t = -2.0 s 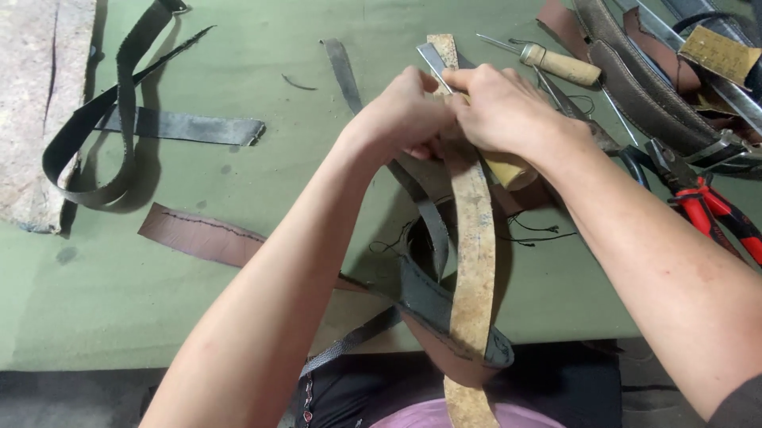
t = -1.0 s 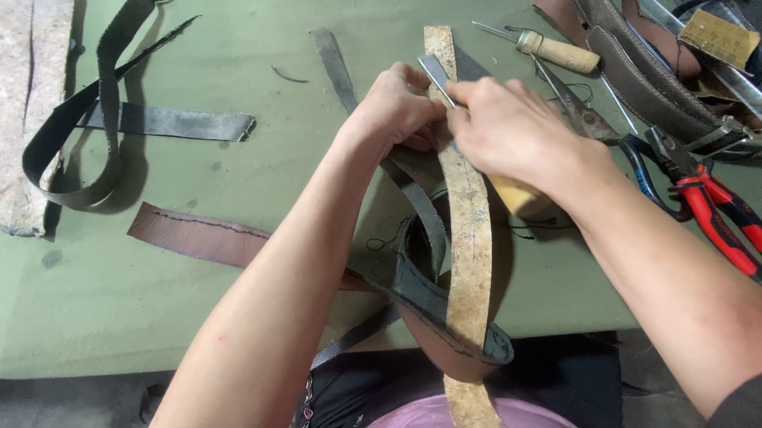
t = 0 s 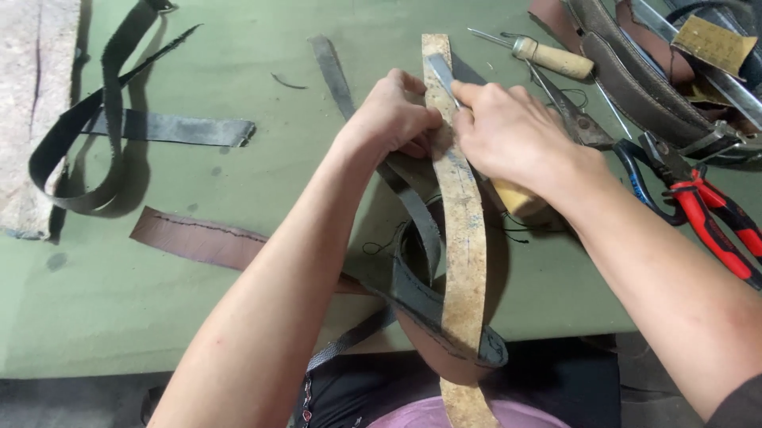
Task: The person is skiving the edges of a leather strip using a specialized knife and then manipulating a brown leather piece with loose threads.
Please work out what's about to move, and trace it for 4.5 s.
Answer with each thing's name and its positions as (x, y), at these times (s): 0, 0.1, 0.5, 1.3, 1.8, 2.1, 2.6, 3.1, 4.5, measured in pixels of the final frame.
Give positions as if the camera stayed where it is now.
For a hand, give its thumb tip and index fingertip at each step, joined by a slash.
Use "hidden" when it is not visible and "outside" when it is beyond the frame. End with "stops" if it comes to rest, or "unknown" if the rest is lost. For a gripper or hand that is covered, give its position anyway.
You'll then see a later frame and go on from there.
tan speckled leather strip: (464, 222) (466, 222) (465, 231) (468, 228) (467, 227) (466, 229) (469, 225) (470, 218) (440, 148)
wooden-handled skiving knife: (486, 149) (481, 137) (495, 145) (479, 133) (483, 160) (483, 149) (490, 123) (498, 126) (464, 102)
left hand: (438, 122)/(422, 92) (439, 123)/(425, 91) (444, 118)/(422, 94) (457, 120)/(423, 97) (454, 124)/(425, 95) (453, 125)/(426, 97) (457, 127)/(425, 96) (441, 105)/(436, 93) (406, 27)/(400, 39)
right hand: (465, 112)/(455, 85) (462, 105)/(455, 76) (472, 112)/(463, 110) (457, 121)/(448, 94) (466, 151)/(457, 122) (460, 126)/(456, 100) (464, 113)/(457, 92) (477, 97)/(467, 57) (446, 96)/(449, 55)

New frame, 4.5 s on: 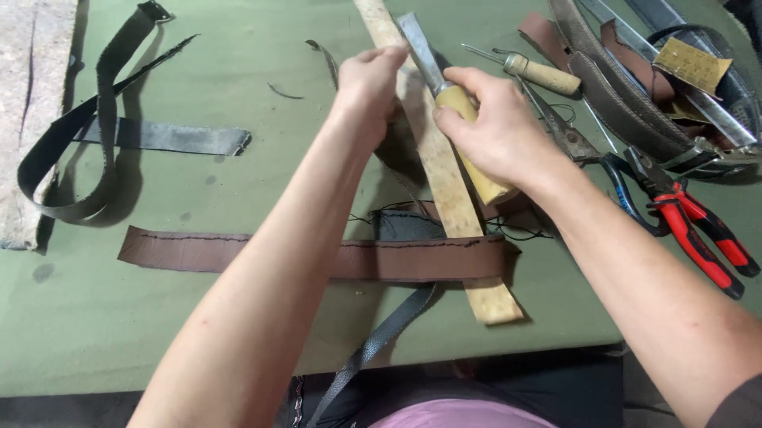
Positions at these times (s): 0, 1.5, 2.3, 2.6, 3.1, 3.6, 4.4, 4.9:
tan speckled leather strip: (437, 160) (422, 96) (414, 77) (328, 94) (125, 40) (109, 78) stops
wooden-handled skiving knife: (460, 117) (429, 62) (383, 51) (302, 33) (75, 80) (374, 103) (301, 120) (245, 100)
brown stitched leather strap: (429, 262) (429, 262) (439, 193) (449, 157) (440, 128) (449, 93) (471, 114) (429, 131)
long narrow dark leather strip: (419, 300) (419, 300) (419, 300) (419, 300) (419, 300) (419, 300) (498, 254) (565, 232)
left hand: (403, 43)/(396, 54) (439, 45)/(431, 54) (386, 19)/(386, 12) (261, 16)/(261, 8) (107, 43)/(100, 37) (419, 81)/(419, 65) (356, 125)/(336, 128) (299, 111)/(274, 106)
right hand: (442, 110)/(445, 71) (437, 120)/(439, 106) (437, 184)/(439, 159) (458, 137)/(461, 138) (460, 102)/(472, 113) (450, 66)/(462, 81) (533, 69)/(544, 98) (529, 125)/(552, 141)

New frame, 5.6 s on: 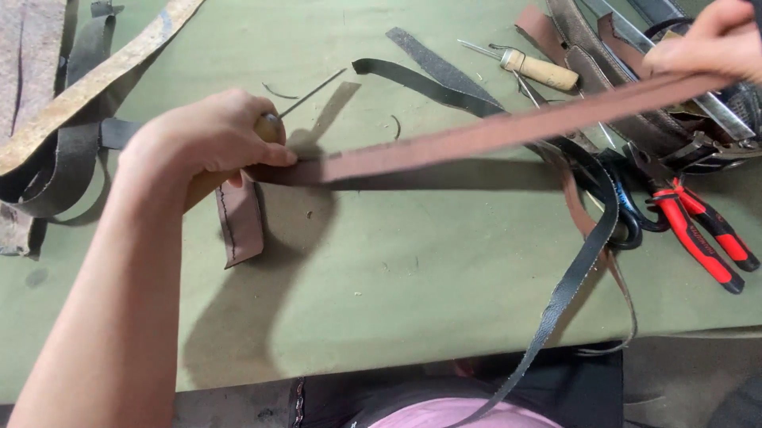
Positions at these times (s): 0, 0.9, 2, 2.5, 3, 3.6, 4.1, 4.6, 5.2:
wooden-handled skiving knife: (244, 143) (185, 138) (412, 150) (481, 71) (433, 137) (638, 58) (629, 84) stops
brown stitched leather strap: (435, 146) (389, 165) (394, 174) (394, 174) (394, 174) (381, 177) (378, 176) (372, 176) (354, 173)
long narrow dark leather strip: (608, 214) (572, 238) stops
left hand: (287, 160)/(270, 154) (235, 154)/(218, 159) (393, 94)/(412, 111) (373, 109)/(390, 118) (419, 77)/(420, 120) (428, 175)/(424, 152) (403, 170)/(396, 156) (313, 164)/(310, 162) (192, 86)/(211, 137)
right hand: (655, 12)/(675, 50) (404, 154)/(427, 140) (424, 169)/(408, 77) (445, 94)/(456, 43) (434, 116)/(429, 91) (626, 80)/(639, 29) (521, 144)/(518, 144) (495, 161)/(500, 157) (468, 168)/(481, 169)

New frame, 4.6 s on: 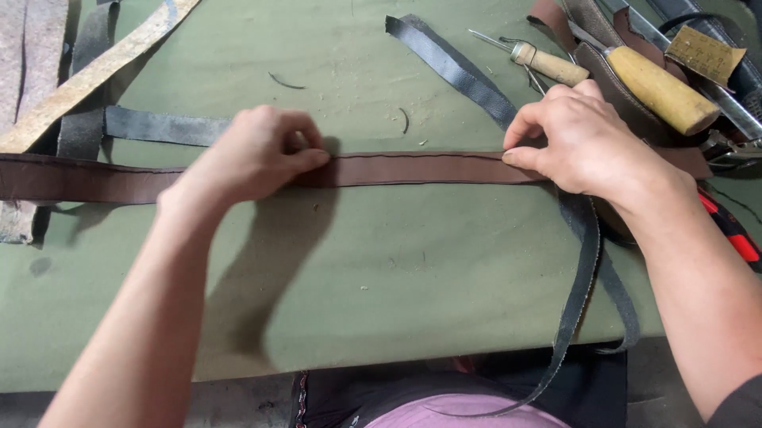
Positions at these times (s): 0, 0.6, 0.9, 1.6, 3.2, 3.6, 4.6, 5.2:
brown stitched leather strap: (381, 170) (363, 167) (334, 155) (329, 168) (326, 167) (324, 166) (337, 165) (318, 165)
wooden-handled awl: (541, 62) (541, 62) (541, 62) (541, 62) hidden (564, 141) (536, 162) (575, 149)
loose black thread: hidden hidden hidden (476, 153) (496, 164) (491, 166) (453, 144) (486, 135)
left hand: (322, 156)/(318, 155) (200, 74)/(218, 127) (140, 42)/(142, 130) (433, 176)/(432, 147) (439, 130)/(438, 135) (446, 121)/(451, 116) (344, 98)/(340, 71) (403, 148)/(448, 131)
right hand: (506, 157)/(511, 153) (479, 164)/(492, 165) (482, 166)/(494, 161) (488, 164)/(489, 157) unknown

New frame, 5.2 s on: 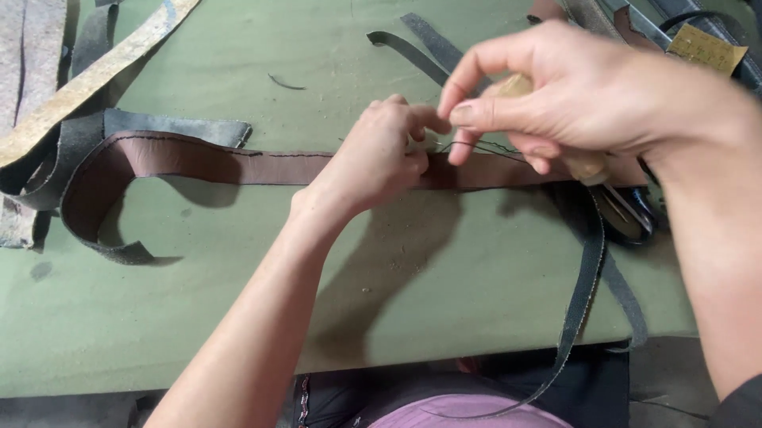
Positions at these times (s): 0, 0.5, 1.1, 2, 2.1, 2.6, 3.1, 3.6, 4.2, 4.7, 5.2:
wooden-handled awl: (574, 152) (544, 157) (550, 145) (530, 183) (543, 176) (569, 161) (547, 182) (541, 182) (648, 178) (532, 184) (533, 191)
loose black thread: (479, 146) (479, 183) (503, 193) (511, 194) (512, 195) (503, 181) (458, 212) stops
left hand: (401, 151)/(446, 134) (416, 168)/(421, 158) (434, 143)/(435, 144) (443, 131)/(435, 140) (439, 133)/(435, 142) (427, 133)/(431, 135) (427, 136)/(432, 123) (431, 127)/(435, 130) (411, 127)/(437, 125) (418, 131)/(435, 122) (422, 135)/(432, 120)
right hand: (454, 117)/(450, 126) (475, 162)/(470, 153) (455, 141)/(463, 142) (449, 152)/(457, 159) (466, 147)/(469, 152) (495, 115)/(484, 107) (445, 135)/(462, 153) (475, 134)/(478, 139) (518, 130)/(499, 155) (438, 146)/(454, 142) (455, 149)/(457, 139)

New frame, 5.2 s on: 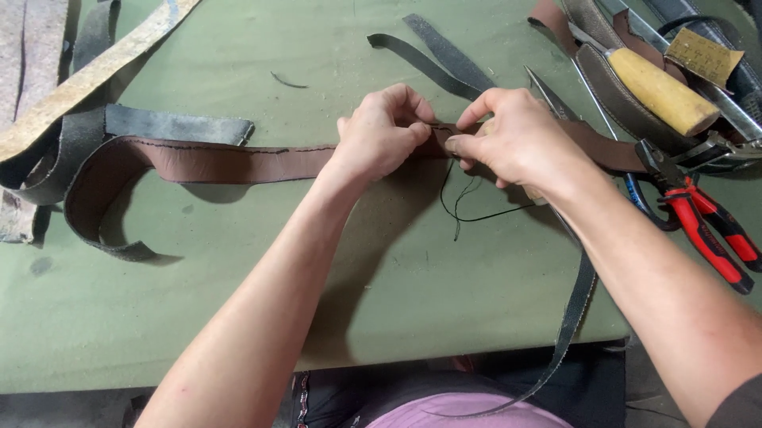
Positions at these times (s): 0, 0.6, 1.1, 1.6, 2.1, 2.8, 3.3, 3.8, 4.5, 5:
brown stitched leather strap: (316, 162) (315, 162) (315, 162) (317, 161) (318, 162) (314, 164) (356, 143) (313, 160) (370, 138) (335, 154)
wooden-handled awl: (535, 190) (522, 180) (525, 180) (528, 181) (489, 182) (545, 178) stops
loose black thread: (455, 208) (455, 208) (455, 208) (458, 205) (457, 210) (466, 211) (410, 200) (442, 205) (418, 227) (354, 221)
left hand: (424, 134)/(433, 119) (425, 136)/(432, 118) (426, 135)/(433, 117) (415, 132)/(438, 139) (442, 110)/(424, 153) (434, 136)/(434, 154) (363, 181)/(359, 186) (425, 171)/(394, 164) (369, 179)/(378, 179) (358, 103)/(360, 95)
right hand: (456, 148)/(459, 138) (461, 137)/(461, 128) (464, 134)/(458, 140) (465, 133)/(463, 129) (438, 158)/(437, 157) (472, 135)/(470, 139) (476, 138)/(472, 138) (478, 139)/(473, 138) (470, 131)/(475, 137) (472, 134)/(476, 137)

